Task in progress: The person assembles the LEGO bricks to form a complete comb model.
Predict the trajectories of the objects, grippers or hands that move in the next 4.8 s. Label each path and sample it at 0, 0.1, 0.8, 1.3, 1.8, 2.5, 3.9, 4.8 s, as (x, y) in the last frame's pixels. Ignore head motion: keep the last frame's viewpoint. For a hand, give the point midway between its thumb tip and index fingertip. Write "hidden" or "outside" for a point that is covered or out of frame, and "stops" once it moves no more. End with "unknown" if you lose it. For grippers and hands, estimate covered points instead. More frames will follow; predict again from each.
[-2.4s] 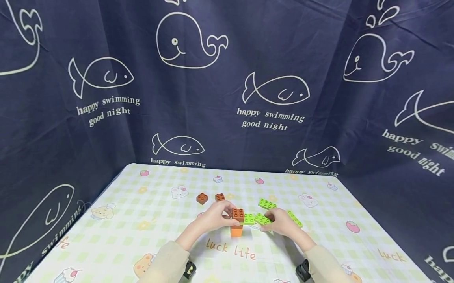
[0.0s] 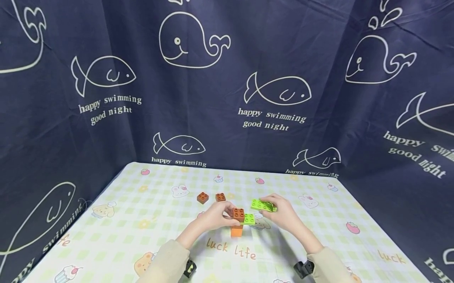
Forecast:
lime green 2x4 plate: (263, 206) (262, 206) (254, 206) (249, 208) (246, 210) stops
right hand: (265, 206) (263, 206) (255, 207) (249, 209) (247, 211) (246, 212) stops

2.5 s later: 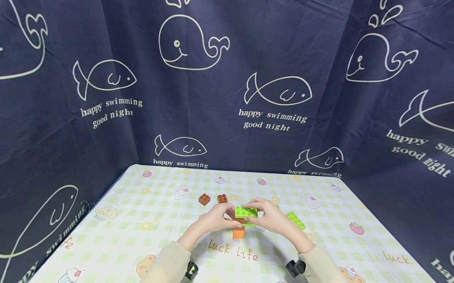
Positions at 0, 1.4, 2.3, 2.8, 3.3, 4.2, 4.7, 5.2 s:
left hand: (243, 223) (244, 223) (244, 222) (244, 223) (244, 224) (232, 211) (226, 203) (219, 195)

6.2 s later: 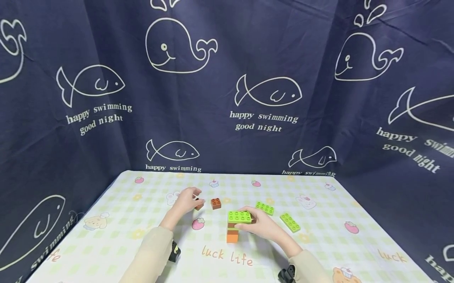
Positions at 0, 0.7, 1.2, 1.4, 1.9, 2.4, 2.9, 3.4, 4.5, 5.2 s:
brown 2x2 brick: (198, 204) (198, 204) (197, 203) (197, 204) (197, 204) (198, 202) (200, 202) (204, 203) (215, 201) (225, 202)
left hand: (206, 198) (203, 201) (203, 206) (203, 206) (201, 206) (203, 203) (204, 204) (209, 204) (219, 202) (230, 203)

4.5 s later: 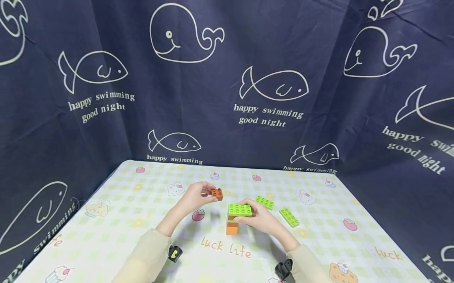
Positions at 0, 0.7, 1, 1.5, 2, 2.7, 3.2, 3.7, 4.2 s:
brown 2x2 brick: (216, 193) (227, 195) (231, 197) (234, 201) (234, 203) stops
left hand: (220, 195) (231, 196) (235, 199) (237, 203) (238, 204) (239, 207) stops

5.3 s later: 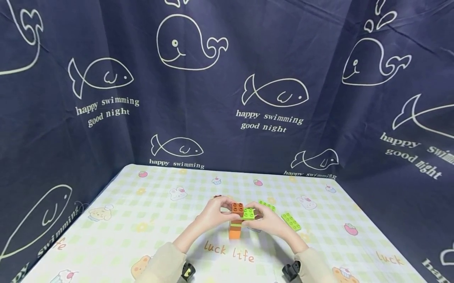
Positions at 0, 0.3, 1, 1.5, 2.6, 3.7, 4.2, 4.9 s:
right hand: (247, 217) (252, 219) (267, 215) (278, 212) (297, 217) (296, 223) stops

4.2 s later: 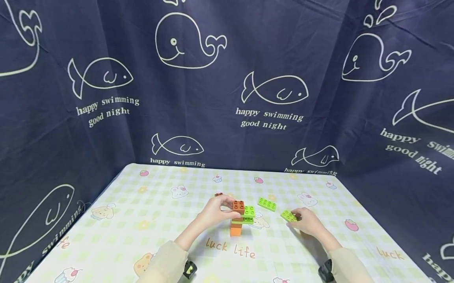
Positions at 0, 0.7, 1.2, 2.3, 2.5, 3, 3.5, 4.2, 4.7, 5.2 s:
lime green 2x4 plate: (290, 217) (291, 216) (290, 212) (278, 202) (276, 202) (269, 200) (262, 198) (253, 198) (246, 202) (245, 203)
right hand: (295, 220) (296, 219) (295, 214) (283, 204) (280, 202) (272, 201) (266, 198) (256, 199) (249, 202) (247, 204)

